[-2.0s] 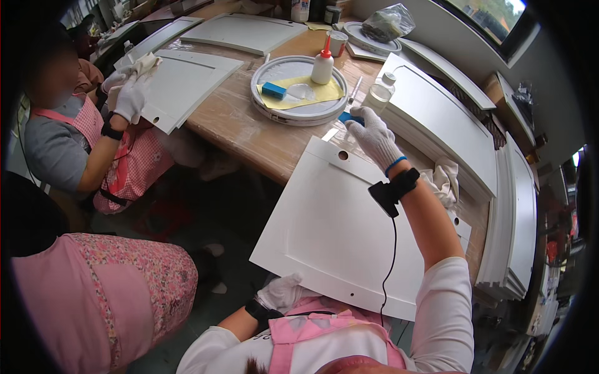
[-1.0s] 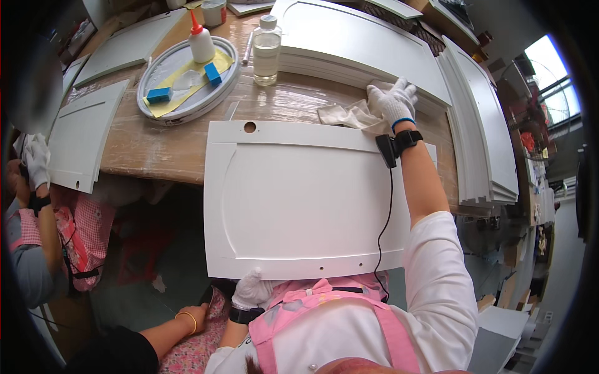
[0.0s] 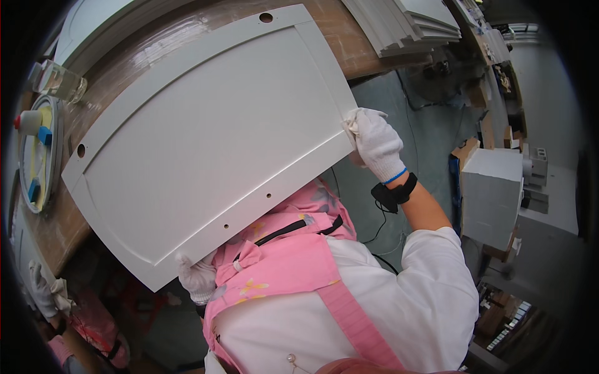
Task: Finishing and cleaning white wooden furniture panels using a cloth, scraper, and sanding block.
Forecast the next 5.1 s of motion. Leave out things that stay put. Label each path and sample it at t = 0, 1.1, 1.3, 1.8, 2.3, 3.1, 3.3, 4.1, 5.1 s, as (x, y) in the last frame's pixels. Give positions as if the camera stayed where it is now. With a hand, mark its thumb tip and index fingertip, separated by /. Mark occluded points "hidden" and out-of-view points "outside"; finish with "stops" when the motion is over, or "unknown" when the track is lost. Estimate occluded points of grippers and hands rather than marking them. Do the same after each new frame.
off-white cloth: (354, 129) (375, 170) (362, 126) (373, 138) (362, 130) (362, 133) (358, 135) (248, 191) (328, 75)
right hand: (357, 129)/(357, 119) (383, 155)/(383, 148) (370, 128)/(369, 119) (375, 120)/(383, 118) (359, 132)/(363, 122) (361, 133)/(367, 125) (359, 133)/(364, 128) (249, 231)/(226, 209) (315, 42)/(314, 37)

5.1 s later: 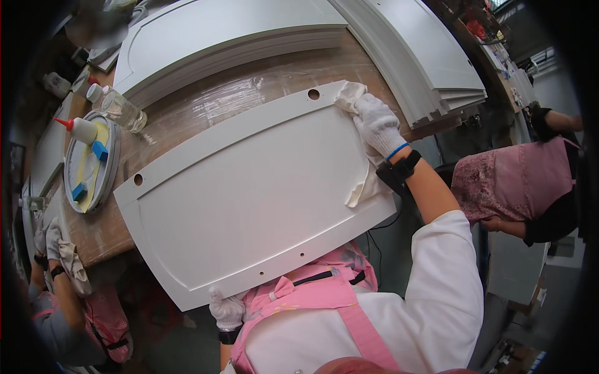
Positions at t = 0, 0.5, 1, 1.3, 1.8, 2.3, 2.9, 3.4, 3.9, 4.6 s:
off-white cloth: (365, 145) (376, 153) (370, 140) (370, 139) (370, 133) (371, 132) (372, 131) (380, 134) (370, 117) (368, 99)
right hand: (355, 113)/(354, 108) (372, 111)/(372, 103) (353, 87)/(362, 84) (348, 89)/(344, 77) (350, 85)/(347, 74) (350, 89)/(353, 82) (350, 84)/(351, 78) (365, 92)/(373, 87) (349, 76)/(356, 73) (361, 87)/(363, 67)

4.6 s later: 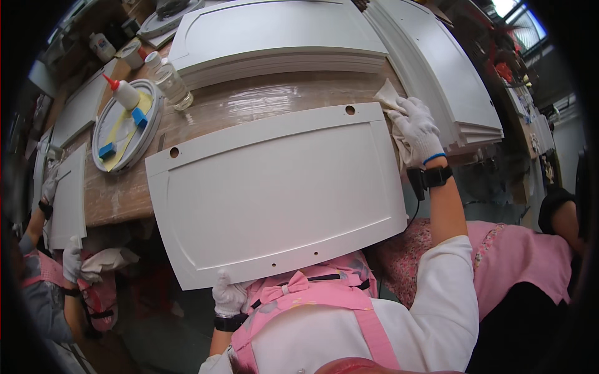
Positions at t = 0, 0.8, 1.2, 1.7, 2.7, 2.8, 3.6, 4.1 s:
white wooden panel: (279, 194) (264, 193) (283, 192) (283, 189) (230, 185) (232, 184) (451, 50) (467, 56)
left hand: (221, 270)/(234, 256) (226, 264)/(246, 251) (228, 264)/(240, 248) (228, 264)/(239, 249) (157, 289)/(164, 274) (151, 288)/(159, 272) (221, 246)/(238, 225) (228, 239)/(245, 232)
right hand: (394, 114)/(398, 97) (428, 137)/(403, 121) (435, 177)/(424, 165) (418, 188)/(411, 186) (380, 210)/(366, 203) (381, 215)/(366, 208) (478, 158)/(470, 146) (481, 100)/(476, 95)

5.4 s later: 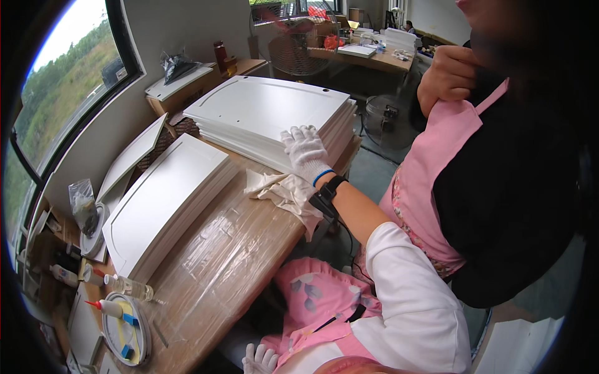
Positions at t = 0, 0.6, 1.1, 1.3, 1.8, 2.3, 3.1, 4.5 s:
left hand: (241, 360)/(251, 344) (242, 357)/(250, 343) (240, 360)/(249, 343) (240, 356)/(249, 339) (240, 361)/(248, 343) (240, 363)/(248, 344) (241, 364)/(247, 348) (223, 344)/(225, 325)
right hand: (289, 148)/(286, 130) (320, 101)/(303, 106) (319, 105)/(305, 106) (318, 106)/(305, 106) (309, 111)/(306, 106) (308, 112)/(305, 106) (304, 113)/(302, 106) (237, 223)/(234, 228)

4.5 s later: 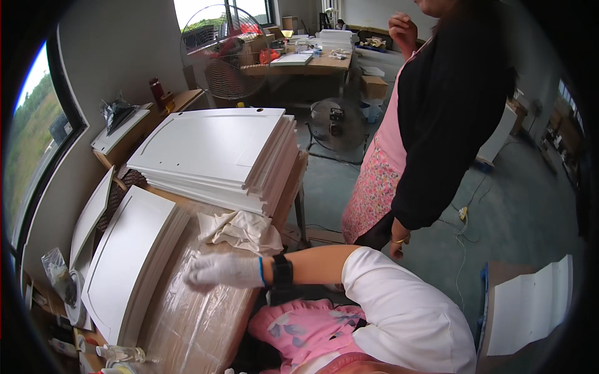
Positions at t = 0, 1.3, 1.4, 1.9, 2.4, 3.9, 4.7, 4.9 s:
right hand: (194, 278)/(192, 284) outside outside outside outside outside (232, 365)/outside (237, 365)/(240, 371)

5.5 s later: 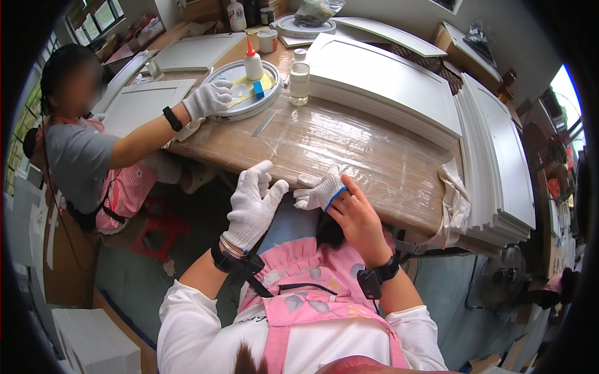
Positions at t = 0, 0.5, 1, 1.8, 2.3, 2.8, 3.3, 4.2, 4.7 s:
white wooden panel: (388, 75) (388, 75) (388, 75) (388, 75) (388, 75) (388, 75) (381, 76) (386, 45) (332, 79)
left hand: (286, 186)/(269, 166) (311, 211)/(311, 204) (332, 246)/(335, 237) (323, 213)/(327, 209) (328, 211)/(327, 200) (279, 159)/(273, 146) (262, 130)/(256, 127) (238, 162)/(227, 145) (193, 183)/(201, 159)
right hand: (351, 196)/(340, 177) (305, 231)/(300, 209) (288, 183)/(273, 193) (333, 138)/(323, 132) (338, 140)/(320, 127) (372, 112)/(366, 112) (401, 111)/(398, 93) (428, 61)/(420, 48) (440, 130)/(431, 103)

